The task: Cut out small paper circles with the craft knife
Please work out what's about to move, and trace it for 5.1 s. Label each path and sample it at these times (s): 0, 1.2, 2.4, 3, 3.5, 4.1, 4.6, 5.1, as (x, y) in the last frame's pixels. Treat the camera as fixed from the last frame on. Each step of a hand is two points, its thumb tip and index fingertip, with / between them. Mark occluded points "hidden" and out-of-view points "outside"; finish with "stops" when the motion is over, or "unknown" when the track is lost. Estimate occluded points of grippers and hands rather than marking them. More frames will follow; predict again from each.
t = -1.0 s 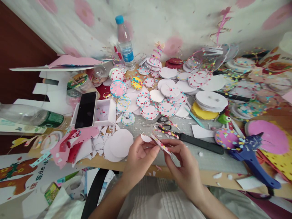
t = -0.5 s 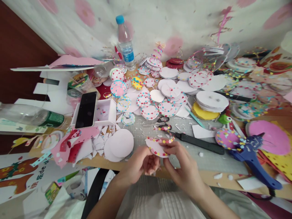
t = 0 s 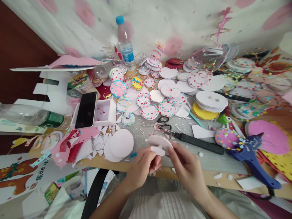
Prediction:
white paper circle with colorful star garland: (160, 144) (163, 150) (163, 149) (161, 162) (161, 152) (168, 155) (198, 163) (164, 155)
left hand: (156, 153)/(155, 165) (157, 152)/(154, 162) (156, 154)/(164, 154) (162, 163)/(158, 164) (159, 153)/(156, 156) (82, 171)/(87, 160) (150, 142)/(157, 139) (168, 171)/(162, 140)
right hand: (168, 149)/(162, 147) (168, 151)/(164, 150) (164, 151)/(159, 153) (160, 151)/(161, 165) (166, 148)/(158, 151) (175, 147)/(166, 148) (203, 151)/(192, 150) (165, 145)/(155, 151)

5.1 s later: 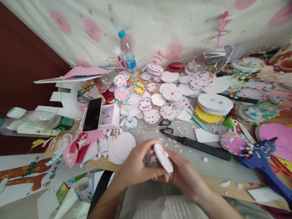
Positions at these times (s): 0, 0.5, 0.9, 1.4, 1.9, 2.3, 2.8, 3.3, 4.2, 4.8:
white paper circle with colorful star garland: (163, 158) (157, 151) (157, 150) (158, 153) stops
black craft knife: (201, 147) (198, 146) (204, 145) (185, 174) (184, 174) (183, 172) (183, 174) (181, 172) (181, 171) (180, 169)
left hand: (167, 174)/(161, 143) (167, 161)/(156, 141) (164, 160)/(155, 138) (167, 163)/(155, 141) (168, 164)/(156, 142) (168, 164)/(157, 142) (167, 164)/(155, 142) stops
right hand: (164, 148)/(155, 154) (187, 146)/(185, 137) (198, 152)/(195, 138) (183, 179)/(173, 157) (182, 178)/(172, 157) (179, 176)/(170, 158) (179, 177)/(171, 160) (180, 176)/(171, 159) (179, 174)/(170, 158) (177, 172)/(169, 157)

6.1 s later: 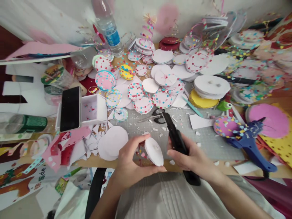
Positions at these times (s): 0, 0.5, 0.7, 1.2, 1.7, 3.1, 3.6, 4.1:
white paper circle with colorful star garland: (154, 151) (153, 170) (152, 173) (157, 164) (150, 148) (150, 142) (151, 141) (148, 140)
black craft knife: (179, 145) (169, 155) (168, 158) (169, 150) (180, 138) (174, 158) (178, 155) (177, 154)
left hand: (164, 168)/(151, 137) (163, 196)/(155, 152) (163, 198)/(154, 154) (163, 178)/(156, 148) (156, 160)/(147, 134) (155, 151)/(147, 131) (156, 150)/(147, 131) (153, 149)/(144, 130)
right hand: (167, 150)/(170, 145) (157, 165)/(159, 156) (157, 166)/(158, 159) (157, 157)/(159, 148) (170, 141)/(172, 139) (172, 160)/(171, 160) (176, 159)/(175, 163) (174, 157)/(174, 158)

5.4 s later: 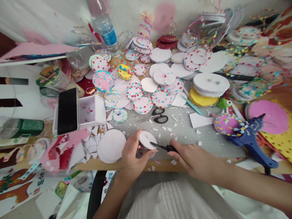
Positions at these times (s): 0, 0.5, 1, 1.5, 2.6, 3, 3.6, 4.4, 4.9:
white paper circle with colorful star garland: (148, 141) (151, 141) (148, 139) (154, 141) (152, 141) (156, 142) (152, 142) (150, 139) (149, 137)
black craft knife: (172, 149) (175, 149) (172, 145) (181, 153) (177, 154) (193, 159) (179, 155) (175, 150) (171, 145)
left hand: (154, 147)/(144, 130) (157, 149)/(146, 132) (154, 146)/(145, 132) (158, 148)/(150, 128) (155, 147)/(148, 129) (160, 148)/(153, 128) (153, 149)/(148, 128) (154, 145)/(147, 127) (148, 141)/(145, 125)
right hand: (170, 152)/(172, 154) (171, 152)/(174, 154) (170, 149)/(171, 148) (180, 159)/(179, 157) (176, 157)/(176, 158) (194, 167)/(189, 163) (177, 159)/(180, 160) (173, 154)/(176, 151) (170, 148)/(171, 144)

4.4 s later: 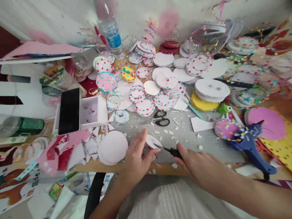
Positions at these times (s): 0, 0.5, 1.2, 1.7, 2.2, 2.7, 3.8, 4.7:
white paper circle with colorful star garland: (153, 142) (151, 139) (159, 143) (156, 138) (158, 149) (157, 148) (157, 150) (159, 149)
black craft knife: (176, 153) (173, 148) (179, 154) (172, 148) (183, 158) (181, 158) (185, 170) (181, 164)
left hand: (156, 147)/(149, 129) (151, 143)/(147, 127) (158, 147)/(152, 131) (154, 144)/(151, 128) (160, 160)/(152, 133) (161, 152)/(152, 133) (158, 158)/(152, 139) (161, 155)/(156, 137)
right hand: (175, 158)/(178, 154) (172, 151)/(172, 147) (185, 160)/(179, 147) (177, 152)/(179, 149) (182, 160)/(181, 164) (179, 158)/(182, 164) (183, 172)/(183, 172) (180, 168)/(182, 167)

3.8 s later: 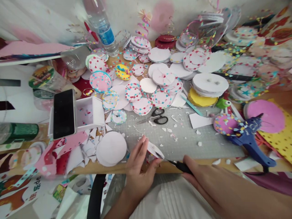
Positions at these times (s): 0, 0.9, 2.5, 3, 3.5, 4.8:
white paper circle with colorful star garland: (155, 150) (157, 148) (158, 146) (159, 152) (127, 192) (139, 125)
black craft knife: (184, 168) (180, 162) (188, 157) (192, 166) hidden (182, 135)
left hand: (156, 158)/(149, 140) (160, 154)/(154, 137) (164, 154)/(156, 133) (165, 158)/(161, 139) (137, 210)/(118, 175) (140, 132)/(149, 129)
right hand: (182, 170)/(183, 170) (179, 166)/(181, 165) (181, 150)/(179, 157) (186, 156)/(174, 153) unknown

